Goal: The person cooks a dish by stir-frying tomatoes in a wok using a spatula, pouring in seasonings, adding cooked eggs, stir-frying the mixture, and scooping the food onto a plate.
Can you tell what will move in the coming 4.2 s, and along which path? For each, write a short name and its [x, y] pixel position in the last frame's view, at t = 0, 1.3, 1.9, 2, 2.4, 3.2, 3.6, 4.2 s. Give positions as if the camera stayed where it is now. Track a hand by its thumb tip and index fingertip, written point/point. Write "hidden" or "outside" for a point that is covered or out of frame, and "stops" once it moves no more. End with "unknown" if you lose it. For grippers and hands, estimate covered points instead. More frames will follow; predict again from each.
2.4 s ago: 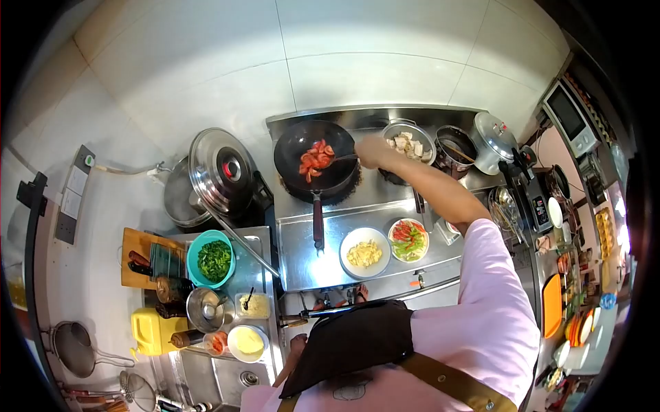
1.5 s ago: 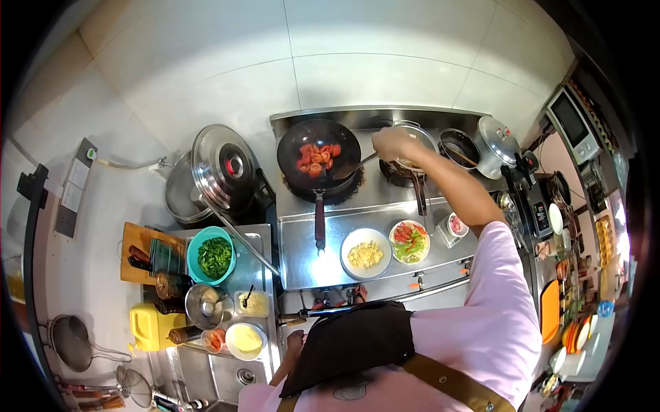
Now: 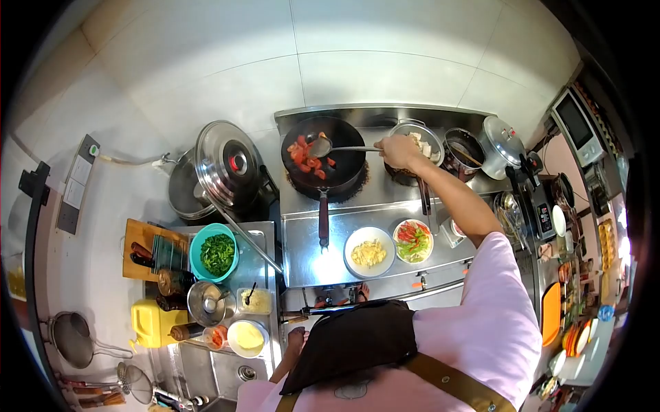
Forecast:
long metal spatula: [353, 149] [362, 180] [355, 188] [356, 188] [363, 184] [360, 185] [342, 175] [352, 183]
red tomato pieces: [307, 156] [325, 161] [329, 158] [331, 159] [330, 160] [325, 163] [317, 158] [323, 157]
left hand: [306, 329]/[306, 334] [303, 326]/[305, 332] [311, 324]/[308, 326] [310, 322]/[308, 324] [301, 320]/[304, 320] [302, 308]/[304, 304] [161, 261]/[165, 262] unknown
right hand: [383, 155]/[379, 149] [386, 190]/[385, 189] [371, 216]/[368, 205] [374, 217]/[372, 208] [376, 210]/[374, 216] [381, 207]/[382, 210] [360, 197]/[359, 202] [365, 206]/[365, 207]

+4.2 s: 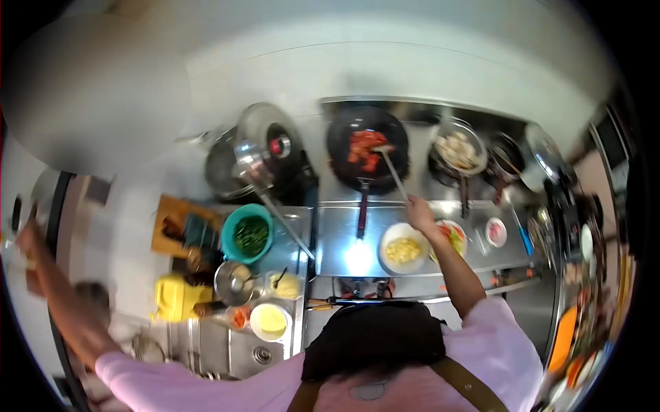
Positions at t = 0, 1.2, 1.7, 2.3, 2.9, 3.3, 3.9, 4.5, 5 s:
long metal spatula: [396, 177] [372, 191] stops
clear seasoning jar: hidden [331, 294] [338, 305] [306, 301] [317, 277] [326, 238] [337, 224] [335, 211] [305, 275]
black round jar lid: hidden [337, 274] [355, 296] [353, 249] stops
small metal seasoning spoon: hidden hidden hidden [316, 281] [327, 255] [342, 211] [383, 123] [363, 161] [303, 260]
left hand: [17, 223]/[22, 215] [335, 312]/[329, 267] [333, 326]/[336, 287] [306, 316]/[300, 279] [315, 282]/[319, 251] [328, 248]/[321, 214] [345, 231]/[324, 203] [346, 224]/[320, 190] [322, 293]/[287, 263]
right hand: [406, 202]/[406, 203] [333, 286]/[335, 264] [359, 307]/[337, 282] [330, 266]/[330, 259] [333, 247]/[327, 248] [359, 190]/[354, 194] [399, 117]/[398, 117] [395, 145]/[389, 149] [348, 262]/[346, 250]

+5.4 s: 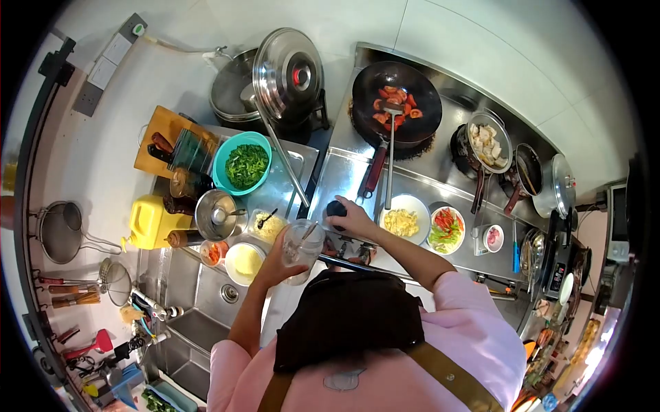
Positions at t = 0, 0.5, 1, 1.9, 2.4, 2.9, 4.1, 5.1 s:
long metal spatula: [391, 154] [391, 154] [393, 146] [409, 141] [424, 137] [421, 121] [425, 119] [432, 147]
clear seasoning jar: [301, 249] [334, 263] [288, 186] hidden hidden hidden hidden hidden
black round jar lid: [336, 213] [356, 238] [292, 158] hidden hidden hidden hidden hidden
long steel ladle: [279, 150] [279, 150] [279, 150] [279, 150] [279, 150] [270, 136] [259, 123] [207, 116]
red tomato pieces: [395, 107] [395, 107] [395, 107] [396, 113] [391, 101] [387, 99] [378, 88] [398, 112]
left hand: [308, 269]/[291, 225] [341, 276]/[342, 233] [294, 213]/[248, 152] unknown
right hand: [334, 223]/[337, 199] [349, 246]/[350, 234] [379, 169]/[383, 165] [426, 170]/[426, 164] [442, 167]/[437, 163] [440, 143]/[438, 145] [452, 147]/[450, 140] [453, 175]/[452, 173]

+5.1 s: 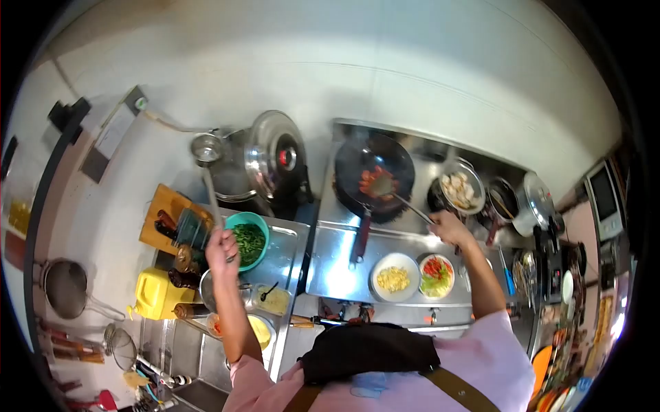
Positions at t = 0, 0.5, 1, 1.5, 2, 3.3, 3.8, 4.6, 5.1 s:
long metal spatula: [409, 206] [403, 209] [404, 212] [425, 190] [409, 188] [401, 210] [428, 182] [415, 195] [348, 283]
long steel ladle: [212, 199] [284, 197] [351, 212] [318, 192] [232, 195] [269, 222] [269, 225] stops
red tomato pieces: [376, 182] [378, 178] [383, 178] [375, 182] [365, 176] [379, 174] [371, 181] stops
left hand: [217, 227]/[224, 224] [274, 255]/[287, 244] [354, 259]/[355, 256] [308, 240]/[321, 231] [249, 230]/[254, 226] [300, 268]/[287, 250] [301, 274]/[292, 263] [296, 321]/[298, 322] [280, 311]/[279, 313]
right hand: [430, 227]/[430, 226] [411, 226]/[411, 228] [409, 229]/[409, 229] [449, 211]/[444, 205] [432, 207]/[429, 204] [422, 228]/[420, 226] [444, 230]/[448, 219] [425, 238]/[427, 226] [394, 301]/[386, 294]

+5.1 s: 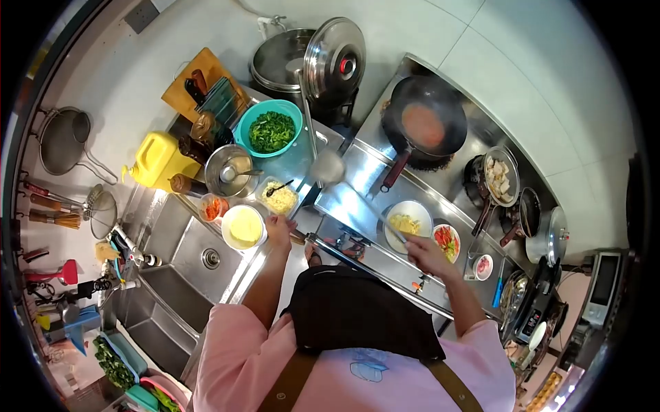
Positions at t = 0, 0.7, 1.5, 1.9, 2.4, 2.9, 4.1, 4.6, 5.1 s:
long metal spatula: [369, 206] [332, 226] [448, 159] [384, 178] [296, 250] [294, 247] [308, 243] [361, 214] [457, 158]
small black spoon: [278, 187] [279, 205] [280, 183] stops
left hand: [281, 213]/[279, 215] [284, 215]/[280, 216] [247, 240]/[247, 237] [231, 243]/[227, 241] [250, 249]/[244, 251] [251, 248]/[246, 251] [255, 247]/[249, 250] [250, 241]/[247, 243] [314, 280]/[325, 273]
right hand: [408, 245]/[401, 235] [369, 253]/[362, 242] [452, 205]/[459, 191] [416, 224]/[412, 211] [334, 269]/[326, 259] [339, 269]/[331, 265] [352, 266]/[341, 256] [403, 253]/[389, 248] [462, 200]/[467, 187]

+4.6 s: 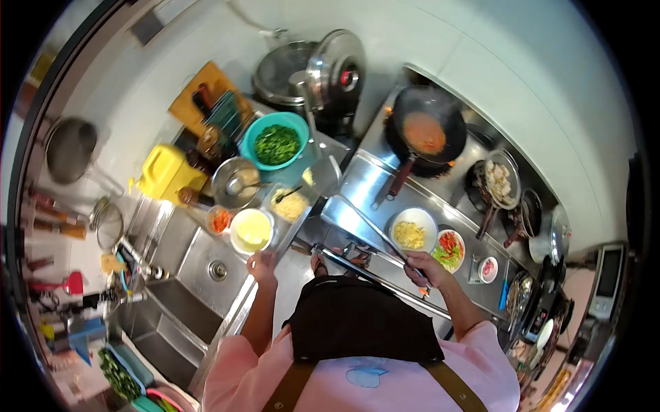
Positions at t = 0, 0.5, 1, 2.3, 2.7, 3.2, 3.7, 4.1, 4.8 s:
long metal spatula: [369, 222] [459, 164] [456, 158] [475, 146] [462, 140] [466, 133] [454, 145] [454, 157] [457, 164]
left hand: [259, 252]/[256, 254] [323, 289]/[334, 281] [323, 290]/[328, 283] [301, 272]/[303, 270] [296, 278]/[297, 282] [300, 275]/[302, 275] [299, 275]/[296, 280] [304, 265]/[303, 266] [301, 269]/[297, 275]
right hand: [410, 258]/[397, 255] [465, 205]/[469, 191] [457, 183]/[458, 179] [495, 156]/[500, 162] [483, 153]/[486, 158] [485, 143]/[487, 145] [471, 173]/[469, 164] [461, 188]/[461, 179] [462, 197]/[461, 186]

